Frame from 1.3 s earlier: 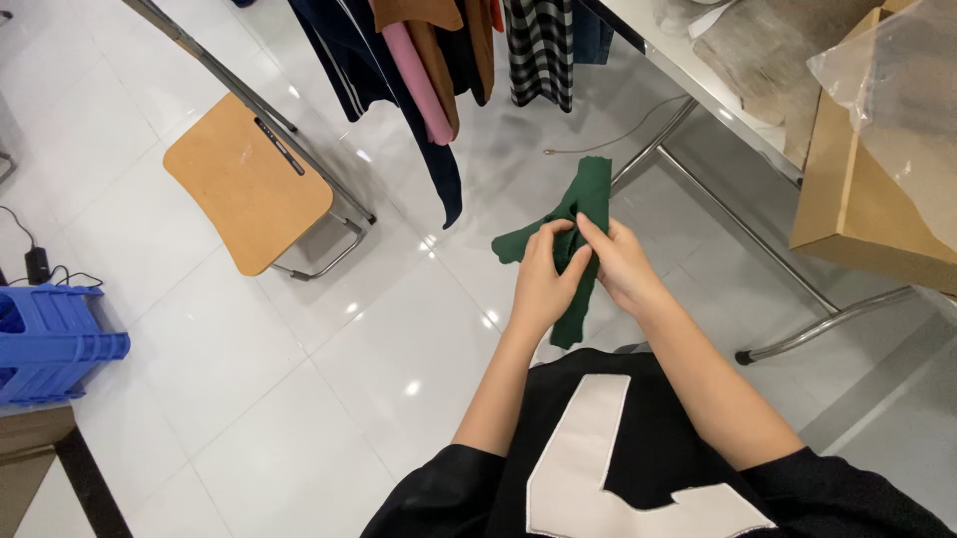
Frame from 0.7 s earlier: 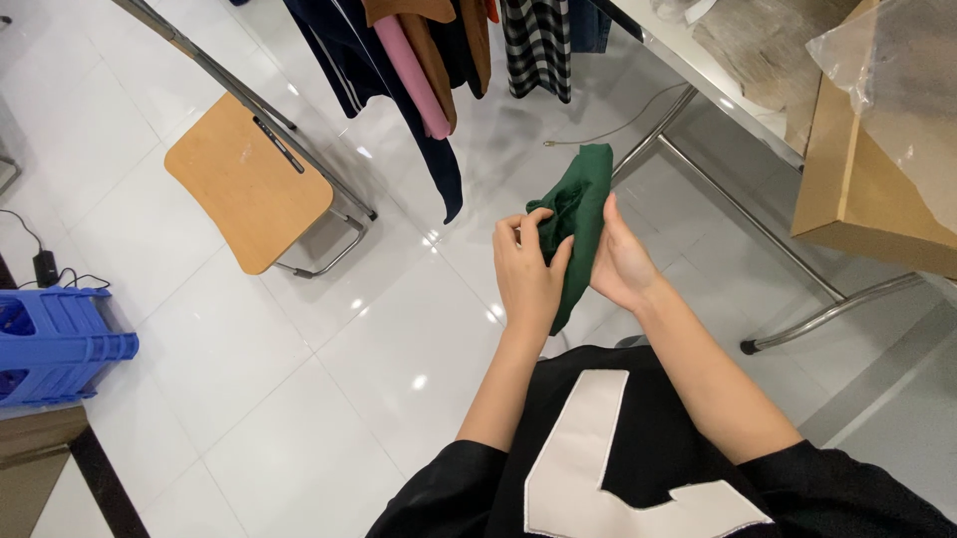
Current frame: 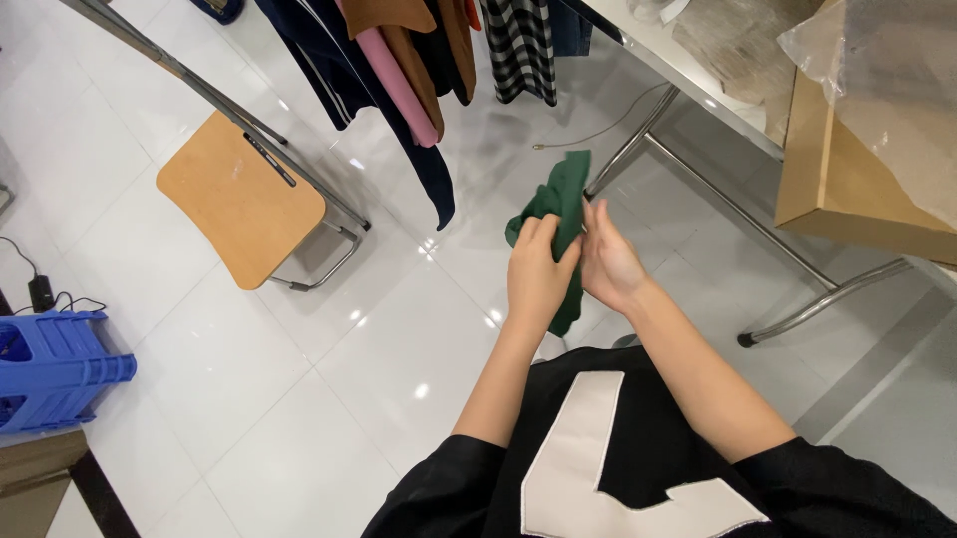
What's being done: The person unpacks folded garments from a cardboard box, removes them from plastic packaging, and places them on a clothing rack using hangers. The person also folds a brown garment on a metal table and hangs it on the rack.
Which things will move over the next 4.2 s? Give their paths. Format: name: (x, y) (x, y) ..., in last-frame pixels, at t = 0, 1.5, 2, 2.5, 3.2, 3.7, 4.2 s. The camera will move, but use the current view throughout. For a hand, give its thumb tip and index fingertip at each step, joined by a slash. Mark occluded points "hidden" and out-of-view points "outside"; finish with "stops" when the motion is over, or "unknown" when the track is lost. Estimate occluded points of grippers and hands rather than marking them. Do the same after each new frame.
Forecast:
dark green shirt: (559, 217) (581, 228) (552, 256) (543, 235) (483, 194) (437, 101) outside
left hand: (577, 242)/(566, 230) (588, 235)/(578, 219) (557, 216)/(543, 194) (557, 231)/(551, 229) (333, 114)/(338, 112) (228, 19)/(224, 11) outside
right hand: (600, 196)/(564, 185) (623, 194)/(579, 186) (570, 223)/(555, 205) (574, 217)/(557, 212) (581, 87)/(568, 84) outside outside

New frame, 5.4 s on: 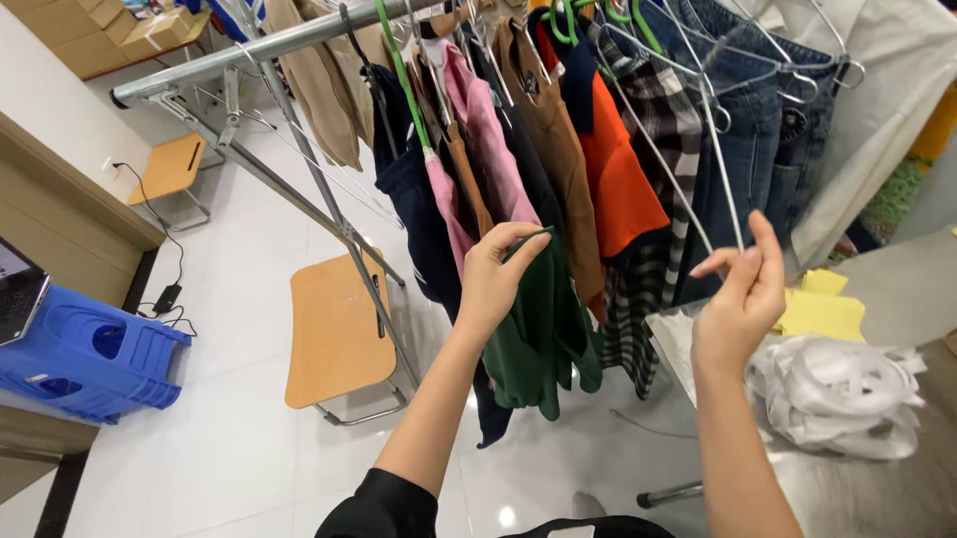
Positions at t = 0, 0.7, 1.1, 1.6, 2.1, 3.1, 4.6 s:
dark green shirt: (541, 329) (513, 479) outside (415, 508) (451, 498) (487, 494) (511, 380)
white wire hanger: (691, 164) (493, 423) (403, 523) (425, 502) (451, 493) outside (410, 299)
white wire hanger: (302, 149) hidden hidden hidden hidden hidden (285, 159)
left hand: (544, 238)/(547, 237) (458, 502)/(455, 504) outside outside outside outside (364, 209)/(352, 196)
right hand: (755, 250)/(757, 215) outside/(532, 533) (464, 499)/(424, 496) (491, 496)/(463, 506) (505, 488)/(490, 509) outside (421, 305)/(408, 279)

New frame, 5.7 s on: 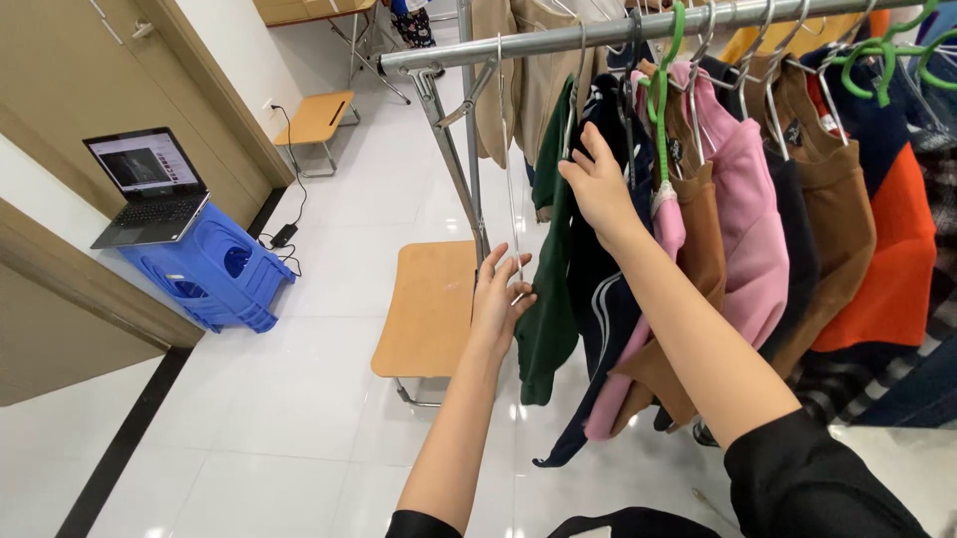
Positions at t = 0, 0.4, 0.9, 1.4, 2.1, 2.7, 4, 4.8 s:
white wire hanger: (508, 172) (519, 195) hidden hidden hidden hidden hidden hidden
left hand: (513, 261)/(507, 247) (533, 375)/(533, 356) outside outside outside outside outside outside
right hand: (563, 164)/(590, 124) (627, 343)/(624, 307) outside unknown

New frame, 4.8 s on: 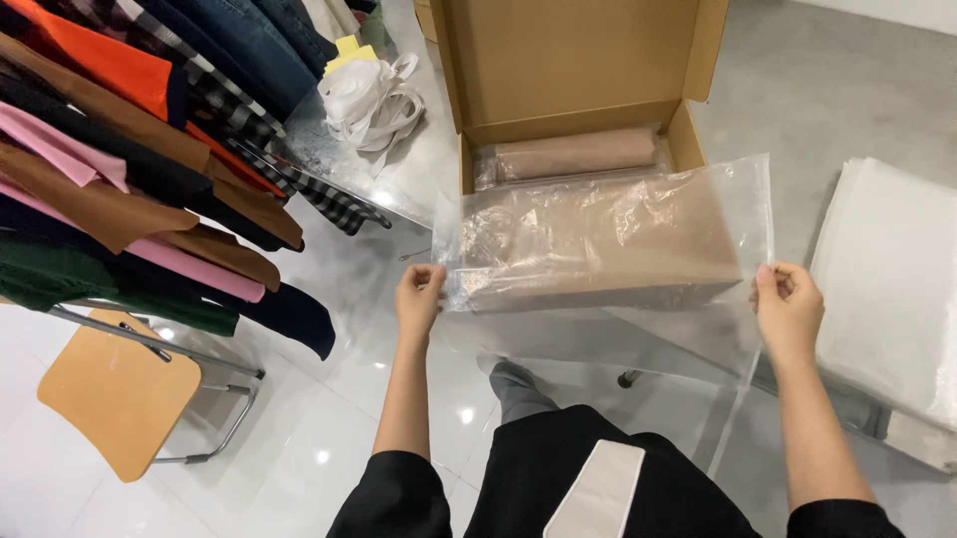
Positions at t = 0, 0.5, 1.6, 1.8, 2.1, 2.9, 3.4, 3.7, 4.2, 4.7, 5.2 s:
empty clear plastic bag: (606, 269) (599, 269) (604, 256) (605, 255) (587, 210) (462, 252) (551, 260) (668, 240) (783, 220) (892, 311) (904, 306)
left hand: (440, 269)/(439, 276) (445, 207)/(446, 211) (502, 207)/(478, 181) (573, 202)/(567, 206) (480, 159)/(478, 172) (337, 265)/(341, 257) (390, 217)/(400, 252) (506, 160)/(506, 192) (740, 52)/(756, 48) (886, 155)/(885, 156) (933, 181)/(877, 185)
right hand: (765, 268)/(762, 270) (752, 219)/(752, 222) (725, 121)/(709, 135) (730, 119)/(715, 116) (758, 189)/(766, 167) (564, 246)/(564, 252) (686, 197)/(687, 203) (937, 180)/(899, 208) outside outside outside

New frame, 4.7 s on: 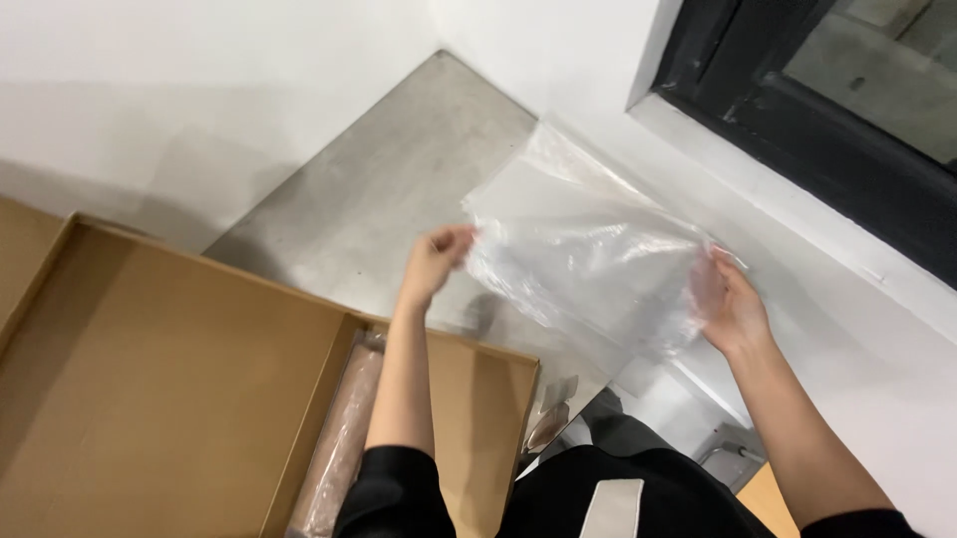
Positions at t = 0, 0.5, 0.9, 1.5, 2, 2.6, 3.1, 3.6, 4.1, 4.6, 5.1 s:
empty clear plastic bag: (591, 254) (586, 233) (584, 231) (588, 238) (585, 232) (578, 238) (588, 222) stops
rolled brown garment in clear plastic bag: (341, 441) (341, 441) (341, 441) (341, 441) (341, 441) (341, 441) (341, 441) (385, 409) (413, 384) (419, 380) (422, 381)
left hand: (475, 238)/(475, 231) (508, 212)/(491, 224) (507, 230)/(498, 220) (516, 240)/(512, 239) (514, 247)/(511, 244) (513, 245)/(505, 244) (446, 309)/(442, 298) outside outside outside outside
right hand: (722, 255)/(714, 249) (698, 234)/(682, 227) (670, 236)/(666, 241) (692, 259)/(697, 254) (560, 245)/(559, 216) (558, 213)/(558, 184) (502, 246)/(489, 220) (408, 406)/(397, 358) (411, 368)/(393, 349) (395, 379)/(374, 344) (455, 389)/(449, 354)

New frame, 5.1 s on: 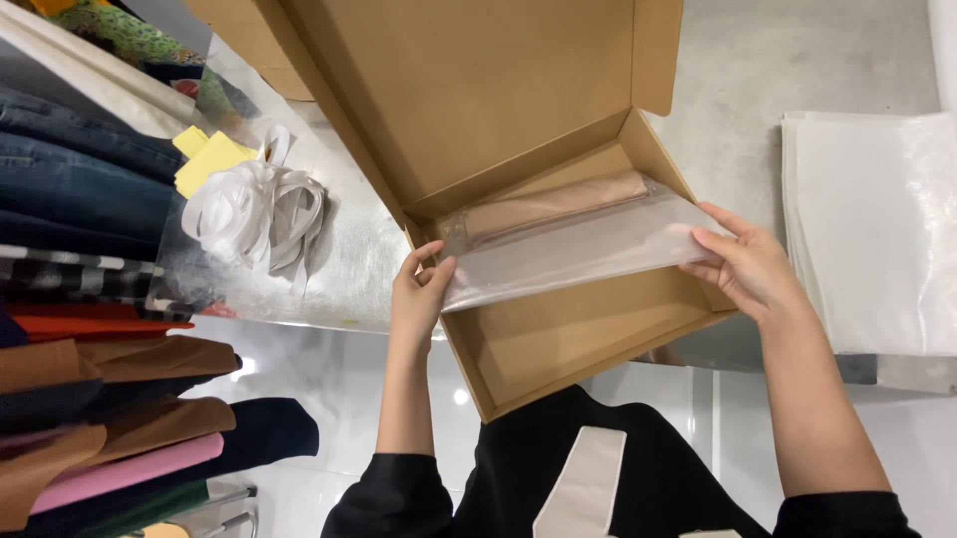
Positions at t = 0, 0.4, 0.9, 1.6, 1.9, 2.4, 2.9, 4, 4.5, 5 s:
rolled brown garment in clear plastic bag: (561, 221) (561, 239) (570, 293) (604, 358) (595, 366) (589, 367) (595, 378) (599, 387) (624, 442) (652, 466)
left hand: (450, 262)/(444, 246) (464, 301)/(459, 285) (468, 300)/(482, 302) (519, 460)/(519, 431) (488, 495)/(495, 472) (491, 501)/(472, 478) outside (539, 517)/(545, 510) (564, 535)/outside outside
right hand: (696, 232)/(698, 206) (714, 263)/(701, 238) (749, 429)/(721, 387) (727, 487)/(661, 440) (791, 491)/(732, 444) (772, 502)/(758, 495) (784, 529)/(767, 511) (800, 527)/(787, 516) outside/(654, 529) (612, 499)/(614, 435)

